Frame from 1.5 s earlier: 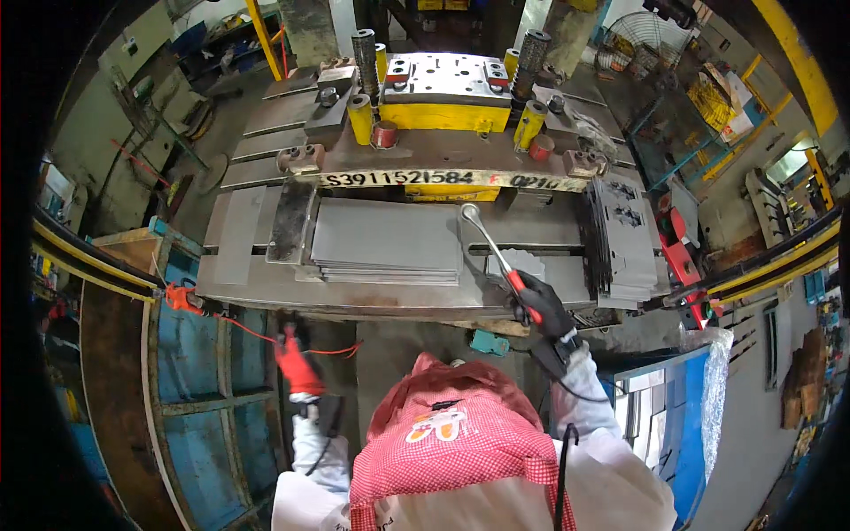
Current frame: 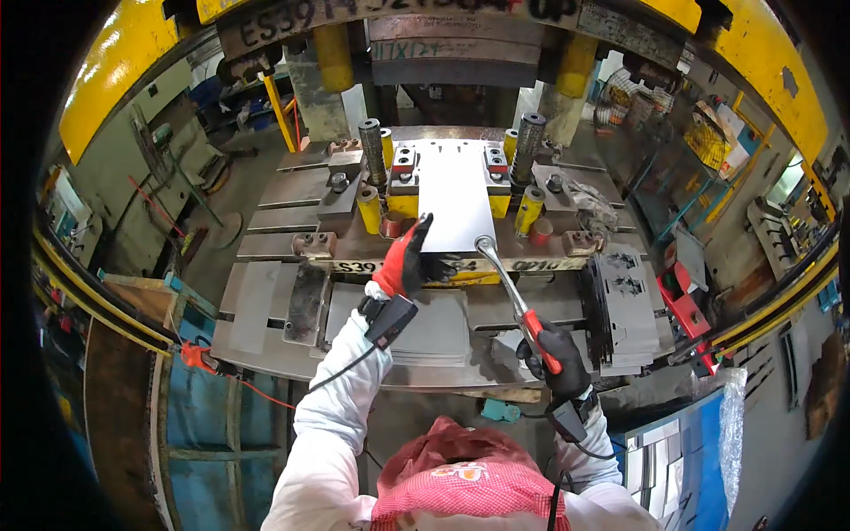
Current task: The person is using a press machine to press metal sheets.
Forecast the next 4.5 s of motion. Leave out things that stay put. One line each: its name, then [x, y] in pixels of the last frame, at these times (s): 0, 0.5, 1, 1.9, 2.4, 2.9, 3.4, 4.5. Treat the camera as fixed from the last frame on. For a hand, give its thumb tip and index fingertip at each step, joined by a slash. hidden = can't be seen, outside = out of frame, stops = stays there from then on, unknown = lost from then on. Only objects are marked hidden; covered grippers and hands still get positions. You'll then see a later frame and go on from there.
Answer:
red-handled magnetic pickup tool: [521, 304] [513, 302] [504, 303] [516, 305] [519, 307] [489, 176] [548, 392] [540, 401]
rectangular metal sheet: [454, 196] [446, 196] [432, 196] [444, 199] [451, 200] [453, 197] [447, 202] [447, 182]
small stamped metal plate: hidden hidden hidden hidden hidden [450, 151] [518, 339] [517, 346]
left hand: [424, 223]/[441, 225] [435, 238]/[438, 230] [419, 230]/[429, 226] [423, 224]/[440, 223] [432, 226]/[443, 224] [428, 223]/[440, 225] [411, 229]/[427, 221] [326, 315]/[310, 297]
right hand: [545, 332]/[523, 320] [540, 334]/[518, 322] [533, 333]/[511, 321] [539, 333]/[519, 320] [540, 335]/[522, 322] [503, 180]/[490, 187] [562, 416]/[550, 404] [556, 431]/[537, 423]

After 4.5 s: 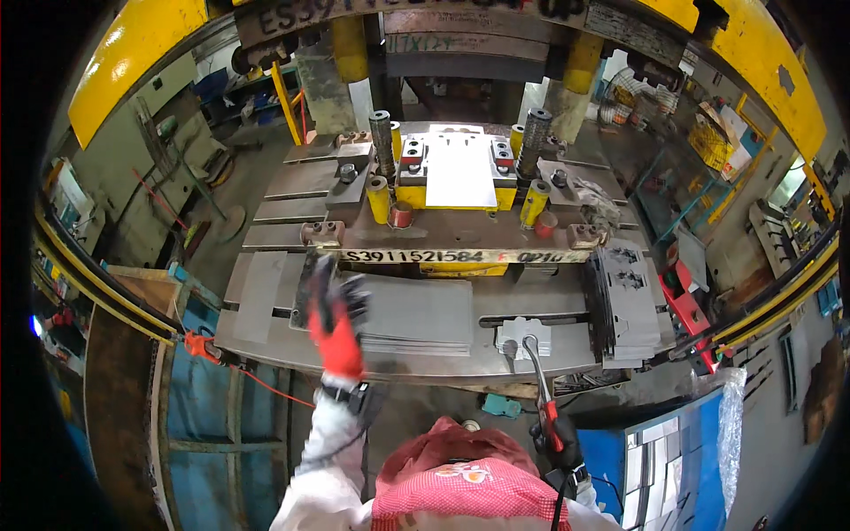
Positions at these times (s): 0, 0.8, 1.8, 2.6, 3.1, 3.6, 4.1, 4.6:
red-handled magnetic pickup tool: [545, 392] [520, 412] [509, 417] [508, 173] [579, 344] [593, 357] [502, 353] [501, 332]
rectangular metal sheet: [460, 167] [460, 167] [460, 167] [460, 167] [460, 167] [467, 192] [449, 297] [444, 278]
small stamped metal plate: hidden hidden hidden [454, 142] [532, 282] hidden hidden hidden
left hand: [337, 301]/[321, 283] [307, 374]/[290, 341] [306, 374]/[290, 341] [291, 366]/[271, 346] [443, 230]/[450, 218] [410, 243]/[408, 227] [410, 215]/[421, 211] [408, 179]/[415, 167]
right hand: [560, 421]/[541, 415] [533, 440]/[511, 443] [520, 443]/[509, 425] [523, 178]/[512, 188] [590, 373]/[575, 355] [593, 390]/[587, 366] [532, 386]/[516, 352] [523, 366]/[505, 332]

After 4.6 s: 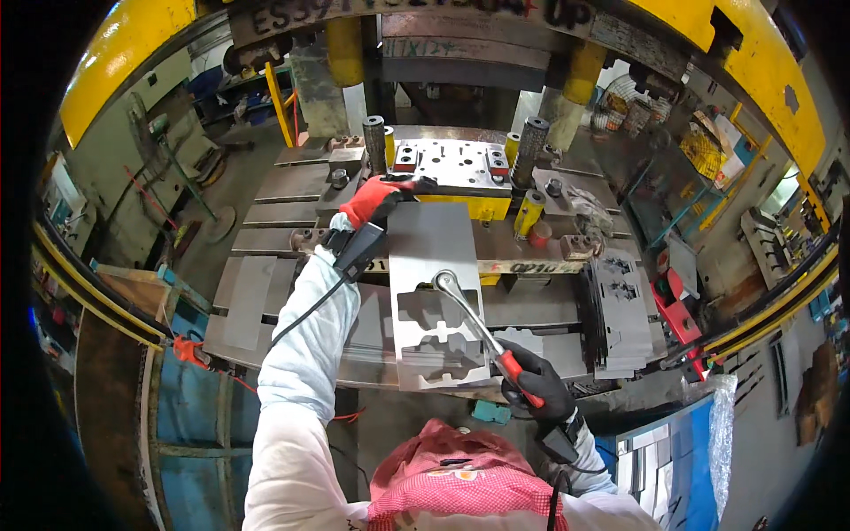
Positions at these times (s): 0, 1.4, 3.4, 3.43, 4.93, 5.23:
red-handled magnetic pickup tool: [493, 345] [496, 213] [527, 435] [527, 434] [494, 179] [566, 330]
rectangular metal sheet: [437, 292] [447, 194] [449, 197] [451, 197] [459, 198] [450, 214]
small stamped metal plate: hidden hidden hidden hidden [455, 152] [527, 258]
left hand: [400, 188]/[407, 175] [439, 247]/[439, 227] [437, 231]/[460, 233] [436, 231]/[459, 233] [437, 232]/[458, 235] [431, 262]/[431, 240]
right hand: [515, 379]/[497, 345] [523, 230]/[510, 222] [538, 457]/[523, 449] [537, 456]/[522, 449] [508, 186]/[495, 183] [581, 362]/[565, 338]

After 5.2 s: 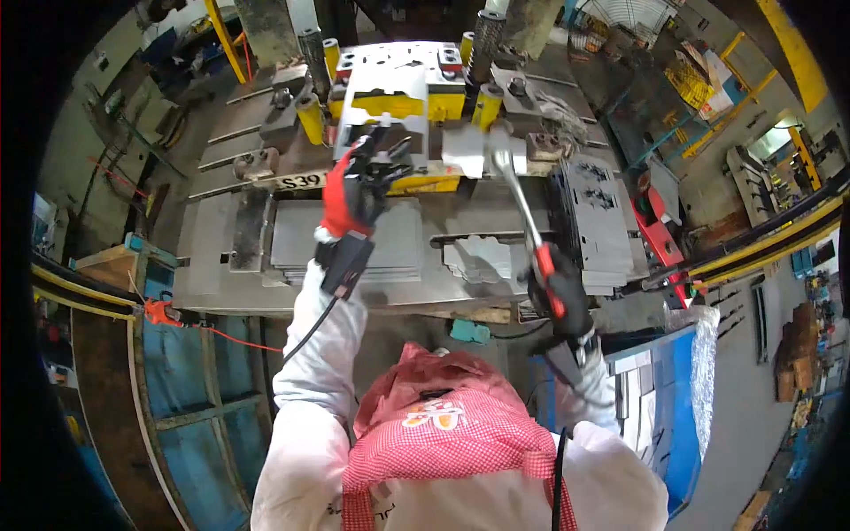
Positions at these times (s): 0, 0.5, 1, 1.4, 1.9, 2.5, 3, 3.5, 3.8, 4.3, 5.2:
red-handled magnetic pickup tool: [534, 236] [526, 302] [457, 246] [463, 277] [490, 282] [480, 198] [484, 193] [487, 189] [485, 191] [480, 192] [489, 199]
rectangular metal sheet: [386, 106] [116, 362] hidden hidden hidden hidden hidden hidden hidden hidden hidden
rectangular metal sheet: [379, 239] [379, 239] [379, 239] [337, 247] [390, 141] [402, 94] [395, 95] [394, 93] [394, 94] [389, 93] [407, 96]
small stamped metal plate: [481, 150] [471, 258] stops
left hand: [374, 166]/[374, 141] [145, 396]/[144, 376] [171, 356]/[178, 345] [363, 295]/[371, 274] [363, 193]/[370, 167] [369, 137]/[385, 142] [376, 139]/[389, 138] [376, 135]/[394, 143] [375, 136]/[390, 136] [370, 138]/[384, 136] [398, 154]/[392, 140]
right hand: [552, 273]/[533, 246] [540, 328]/[527, 313] [480, 263]/[463, 251] [490, 311]/[478, 283] [513, 327]/[495, 291] [517, 227]/[488, 218] [525, 216]/[496, 216] [527, 216]/[498, 212] [525, 215]/[493, 212] [520, 215]/[490, 209] [520, 224]/[495, 213]

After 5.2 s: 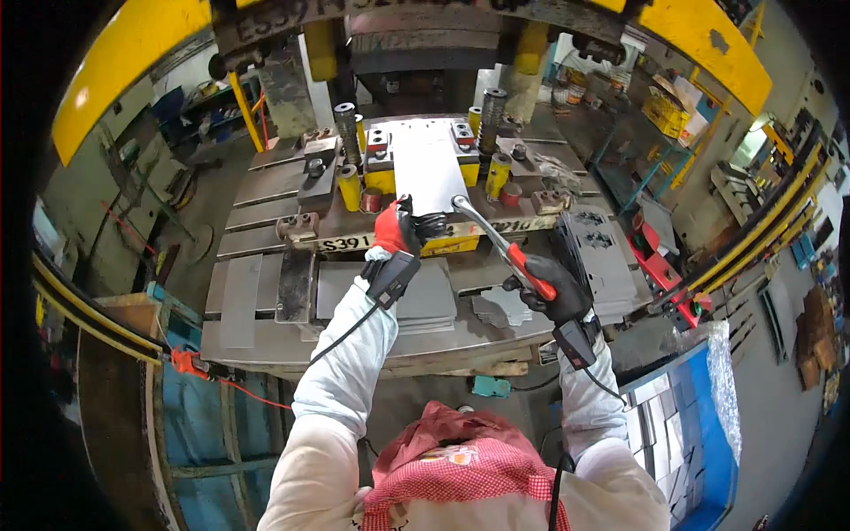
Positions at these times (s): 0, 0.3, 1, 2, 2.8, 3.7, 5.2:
red-handled magnetic pickup tool: [506, 248] [479, 175] [536, 333] [529, 345] [502, 368] [496, 380] [458, 145]
rectangular metal sheet: [429, 167] [418, 170] [417, 173] [416, 151] stops
small stamped metal plate: hidden [411, 127] [496, 288] [497, 306] stops
left hand: [419, 220]/[413, 208] [394, 201]/[408, 209] [388, 199]/[404, 200] [402, 188]/[397, 187] [290, 383]/[273, 353] [292, 380]/[273, 349] [293, 375]/[277, 344]
right hand: [534, 265]/[511, 260] [500, 186]/[481, 185] [556, 356]/[541, 345] [549, 365]/[531, 359] [520, 389]/[499, 388] [517, 404]/[496, 395] [470, 141]/[457, 155]

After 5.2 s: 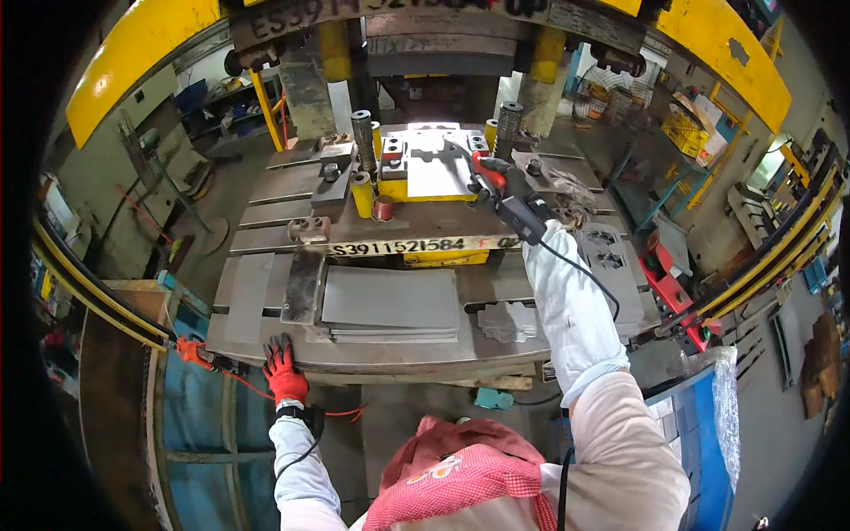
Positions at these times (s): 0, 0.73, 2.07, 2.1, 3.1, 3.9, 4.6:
red-handled magnetic pickup tool: [474, 162] [532, 356] [487, 212] [486, 207] [519, 237] [540, 385] [532, 389]
rectangular metal sheet: [437, 162] [427, 163] [438, 189] stops
small stamped metal plate: [434, 139] [500, 320] stops
left hand: [298, 374]/[286, 342] [424, 192]/[427, 186] [347, 219]/[353, 210] [353, 225]/[361, 216] [424, 216]/[438, 215] [430, 214]/[442, 214] [436, 222]/[439, 219]
right hand: [485, 159]/[473, 172] [543, 379]/[534, 367] [506, 234]/[489, 232] [504, 222]/[489, 223] [535, 263]/[517, 270] [553, 411]/[533, 412] [546, 419]/[525, 415]

